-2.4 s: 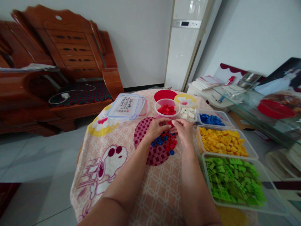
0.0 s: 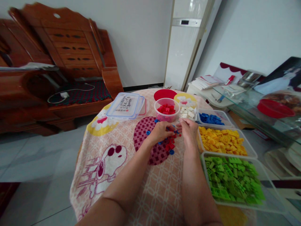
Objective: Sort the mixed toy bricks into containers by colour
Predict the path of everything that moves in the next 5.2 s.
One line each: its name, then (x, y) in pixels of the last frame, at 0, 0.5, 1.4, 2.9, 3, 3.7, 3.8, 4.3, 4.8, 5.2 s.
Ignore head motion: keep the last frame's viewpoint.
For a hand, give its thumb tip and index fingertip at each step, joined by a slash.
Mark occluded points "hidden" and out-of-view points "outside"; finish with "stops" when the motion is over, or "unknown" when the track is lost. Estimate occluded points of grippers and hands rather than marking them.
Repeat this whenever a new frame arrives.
pile of white bricks: (188, 113) (188, 113) (188, 113) (188, 113) (188, 113) (187, 118) (187, 118) (187, 117) (187, 120) (187, 121)
left hand: (173, 134)/(175, 132) (163, 114)/(161, 108) (157, 121)/(157, 118) stops
right hand: (180, 120)/(177, 120) (179, 121)/(176, 121) (183, 134)/(180, 134) (187, 120)/(185, 116) (187, 117)/(185, 115) (188, 117)/(186, 117) (189, 116)/(185, 117) (187, 111)/(185, 111) (181, 119)/(181, 119) (181, 120)/(180, 121)

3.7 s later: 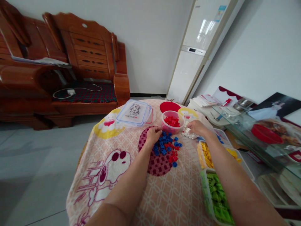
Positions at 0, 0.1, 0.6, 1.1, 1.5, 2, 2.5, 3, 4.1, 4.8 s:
clear rectangular tub of blue bricks: (218, 137) (218, 137) (218, 137) (218, 137) (218, 137) (218, 137) (218, 137) (218, 137) (203, 135) (195, 133)
pile of white bricks: (190, 132) (190, 133) (189, 131) (189, 134) (189, 135) (189, 132) (190, 129) (189, 128) (189, 116) (189, 116)
right hand: (191, 131)/(189, 131) (192, 131)/(188, 131) (190, 126)/(188, 126) (184, 133)/(184, 132) (184, 133)/(183, 134) (185, 132)/(182, 133) (188, 125)/(189, 129) (187, 128)/(189, 131) (193, 131)/(189, 128) (188, 127)/(185, 124)

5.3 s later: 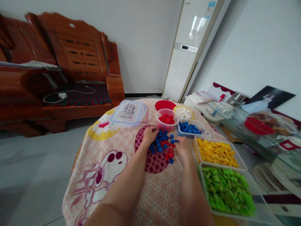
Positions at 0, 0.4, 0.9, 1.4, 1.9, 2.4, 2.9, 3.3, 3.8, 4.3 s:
small blue brick: (176, 142) (185, 130) hidden hidden hidden hidden hidden hidden hidden hidden
left hand: (157, 131)/(159, 129) (157, 132)/(159, 129) (162, 133)/(164, 132) (167, 136)/(170, 133) (170, 139)/(171, 136) (170, 139)/(171, 138) (170, 139)/(171, 138) (169, 139)/(171, 138) (169, 139)/(171, 138) (176, 135)/(177, 134)
right hand: (176, 143)/(175, 142) (185, 131)/(185, 128) (187, 134)/(184, 135) (183, 143)/(181, 138) (182, 141)/(180, 136) (186, 139)/(183, 136) (188, 139)/(186, 136) (186, 140)/(186, 137) (185, 142)/(183, 140) (184, 142)/(181, 140)

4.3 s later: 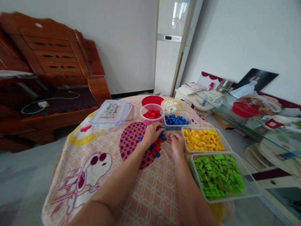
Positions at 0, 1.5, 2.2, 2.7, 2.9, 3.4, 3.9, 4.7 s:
left hand: (162, 129)/(163, 128) (174, 130)/(178, 134) (162, 131)/(165, 134) (166, 125)/(172, 117) (163, 125)/(168, 123) (163, 132)/(165, 128) (163, 132)/(164, 131) (167, 124)/(169, 123)

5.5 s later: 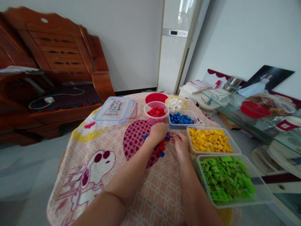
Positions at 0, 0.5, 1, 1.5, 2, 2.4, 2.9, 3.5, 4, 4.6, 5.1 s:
left hand: (165, 128)/(165, 129) (161, 130)/(163, 130) (168, 124)/(170, 123) (172, 126)/(175, 120) (164, 129)/(168, 129) (165, 135)/(167, 133) (165, 135)/(169, 134) (165, 132)/(168, 133) (164, 132)/(169, 131) (176, 125)/(179, 122) (170, 130)/(173, 128)

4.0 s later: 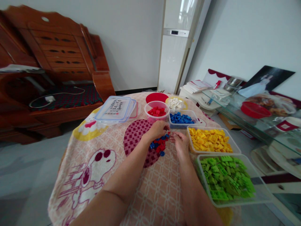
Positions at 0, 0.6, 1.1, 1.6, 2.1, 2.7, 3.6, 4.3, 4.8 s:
left hand: (164, 131)/(169, 131) (176, 125)/(179, 121) (170, 129)/(173, 128) (168, 138)/(170, 135) (167, 132)/(171, 131) (172, 123)/(173, 113) (150, 137)/(153, 129) (168, 132)/(168, 131) (167, 131)/(168, 130)

